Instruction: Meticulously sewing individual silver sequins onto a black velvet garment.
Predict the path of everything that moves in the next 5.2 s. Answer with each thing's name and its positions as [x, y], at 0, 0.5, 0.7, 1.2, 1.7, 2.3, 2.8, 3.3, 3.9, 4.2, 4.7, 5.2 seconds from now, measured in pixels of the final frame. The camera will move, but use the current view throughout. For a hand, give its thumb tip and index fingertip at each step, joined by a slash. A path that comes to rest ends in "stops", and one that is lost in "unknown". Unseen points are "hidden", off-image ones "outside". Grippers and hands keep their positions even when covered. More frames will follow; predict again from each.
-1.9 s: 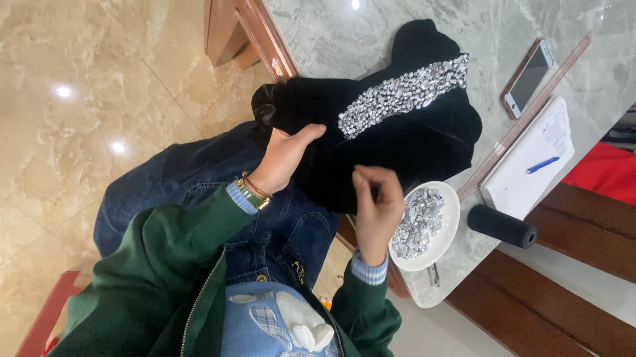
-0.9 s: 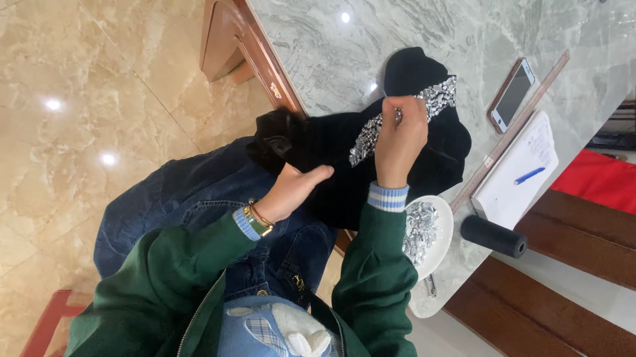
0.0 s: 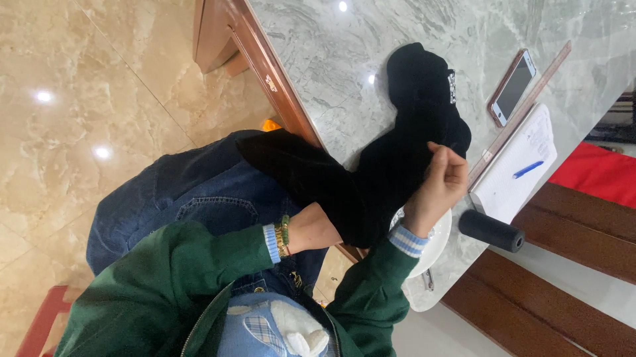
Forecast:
black velvet garment with silver sequin band: [376, 164] [370, 151] stops
threaded sewing needle: hidden [435, 133] [400, 149] [382, 171] [375, 155] [335, 128] [329, 130] [378, 218] [357, 182] [346, 163] [307, 144] [340, 143]
single silver sequin: hidden hidden hidden [380, 160] [333, 132] hidden hidden [325, 129] [320, 133] [309, 143] [305, 145] [333, 135]
left hand: [361, 186]/[345, 148] [324, 140]/[314, 118] [316, 139]/[309, 126] [312, 137]/[301, 128] [330, 133]/[310, 111] [323, 122]/[308, 113] [330, 125]/[306, 110] [323, 130]/[319, 120] [320, 136]/[318, 122] [313, 148]/[306, 130] [303, 158]/[304, 145] [327, 135]/[311, 118]
right hand: [444, 150]/[441, 151] [438, 138]/[434, 140] [398, 156]/[401, 155] [386, 175]/[385, 176] [377, 155]/[377, 157] [337, 129]/[340, 129] [333, 134]/[332, 132] [383, 219]/[383, 217] [422, 244]/[422, 243] [351, 169]/[353, 164] [311, 148]/[309, 140] [342, 143]/[344, 141]

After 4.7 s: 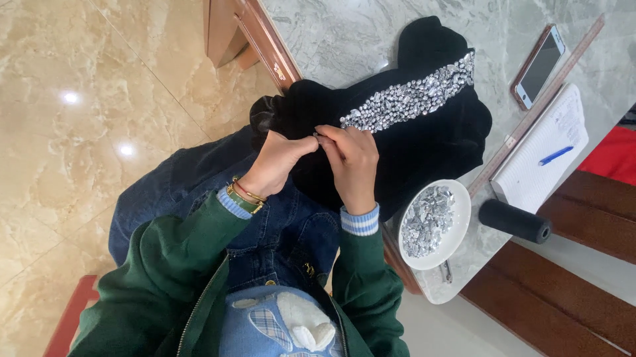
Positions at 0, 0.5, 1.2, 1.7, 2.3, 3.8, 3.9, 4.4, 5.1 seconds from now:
threaded sewing needle: [316, 132] [350, 130] [348, 145] [343, 142] [349, 145] [351, 174] [352, 176] [339, 151] [341, 149]
single silver sequin: [315, 134] [343, 122] [349, 141] [347, 140] stops
left hand: [314, 148]/[315, 134] [337, 122]/[320, 105] [345, 154]/[331, 132] [340, 150]/[326, 127] [342, 152]/[326, 128] [342, 145]/[326, 128] [344, 146]/[325, 127] [345, 145]/[327, 127] [346, 147]/[331, 128]
right hand: [321, 135]/[318, 128] [352, 130]/[355, 127] [347, 146]/[347, 146] [343, 144]/[345, 142] [352, 148]/[350, 139] [354, 178]/[357, 170] [355, 182]/[354, 174] [342, 160]/[342, 155] [344, 156]/[344, 152]

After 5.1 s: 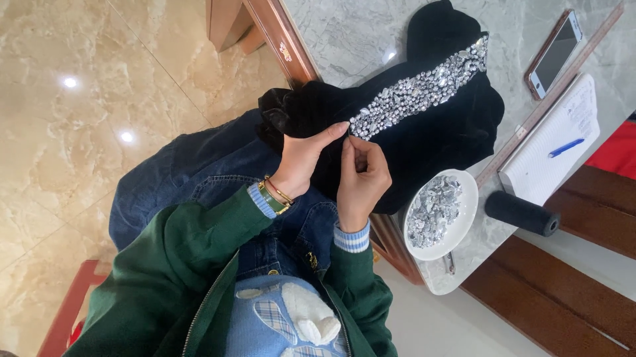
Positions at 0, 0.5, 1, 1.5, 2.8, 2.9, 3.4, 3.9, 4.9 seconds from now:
threaded sewing needle: [349, 134] [349, 133] [349, 133] [351, 135] [373, 115] [388, 122] [444, 138] [525, 155] [407, 130]
right hand: [351, 141]/[351, 137] [353, 141]/[354, 137] [352, 140]/[352, 135] [354, 139]/[354, 137] [386, 107]/[383, 111] [410, 110]/[401, 114] [495, 149]/[485, 143] [557, 198]/[555, 190] [417, 126]/[417, 124]

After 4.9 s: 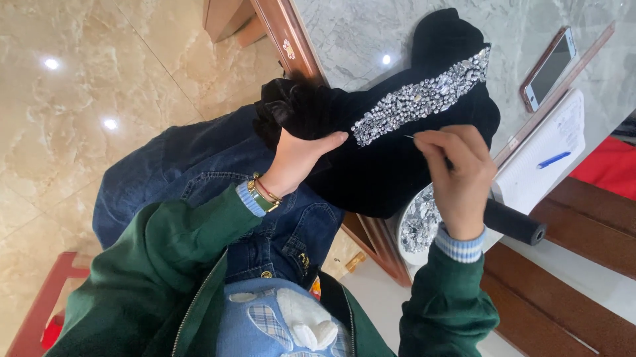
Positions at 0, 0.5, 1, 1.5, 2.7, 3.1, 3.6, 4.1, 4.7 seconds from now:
threaded sewing needle: [410, 137] [366, 125] [360, 120] [359, 120] [361, 123] [364, 126] stops
left hand: [346, 140]/[328, 110] [343, 137]/[331, 110] [343, 137]/[333, 107] [345, 137]/[333, 107] [346, 135]/[337, 110] [352, 131]/[338, 104] [353, 133]/[338, 109] [351, 138]/[339, 116] [354, 135]/[341, 110]
right hand: [420, 134]/[420, 132] [371, 123]/[368, 124] [368, 118]/[368, 120] [365, 120]/[368, 121] [368, 121]/[369, 122] [370, 123]/[368, 126] [365, 129]/[366, 130] stops

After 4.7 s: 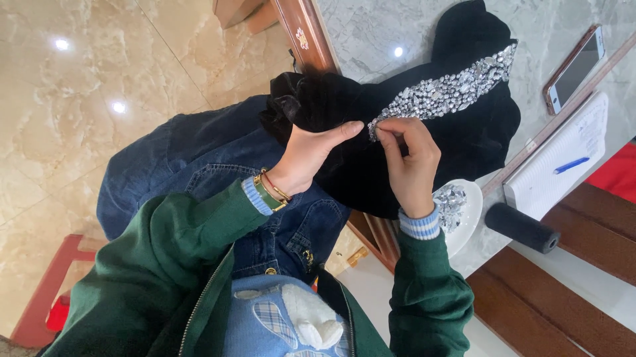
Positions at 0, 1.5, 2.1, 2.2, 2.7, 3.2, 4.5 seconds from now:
black velvet garment with silver sequin band: [401, 127] [406, 133] [409, 129] [411, 130] [424, 146] [438, 150] [436, 146]
threaded sewing needle: [376, 126] [335, 287] [371, 188] [380, 187] [423, 214] [429, 204] [435, 216]
left hand: [366, 132]/[353, 105] [358, 132]/[354, 114] [368, 149]/[357, 126] [371, 159]/[364, 136] [395, 206]/[393, 204] [406, 211]/[404, 206] [408, 199]/[406, 189]
right hand: [379, 126]/[379, 124] outside/[349, 330] [382, 185]/[385, 180] [387, 187]/[390, 181] [420, 219]/[429, 211] [425, 209]/[447, 201] [434, 220]/[445, 213]

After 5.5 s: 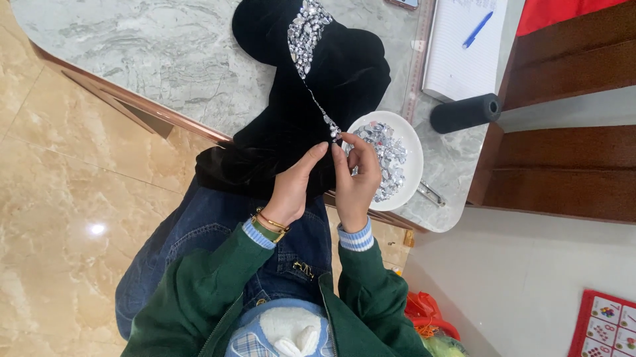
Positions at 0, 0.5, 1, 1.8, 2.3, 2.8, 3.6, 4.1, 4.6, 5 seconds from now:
threaded sewing needle: [334, 142] [332, 142] [332, 141] [339, 154] [330, 146] [330, 147] [330, 149] [332, 145] [331, 146] [335, 150]
left hand: [325, 149]/[323, 143] [330, 147]/[325, 143] [328, 149]/[322, 150] [330, 146]/[317, 131] [328, 144]/[328, 142] [326, 142]/[329, 153] [325, 144]/[326, 160] [332, 155]/[322, 164] [334, 159]/[318, 152] [332, 163]/[312, 141]
right hand: [339, 145]/[345, 134] [337, 146]/[337, 138] [332, 142]/[332, 134] [348, 158]/[343, 151] [329, 153]/[333, 136] [327, 155]/[333, 137] [329, 155]/[332, 139] [330, 152]/[335, 140] [328, 141]/[327, 147] [351, 128]/[345, 139]

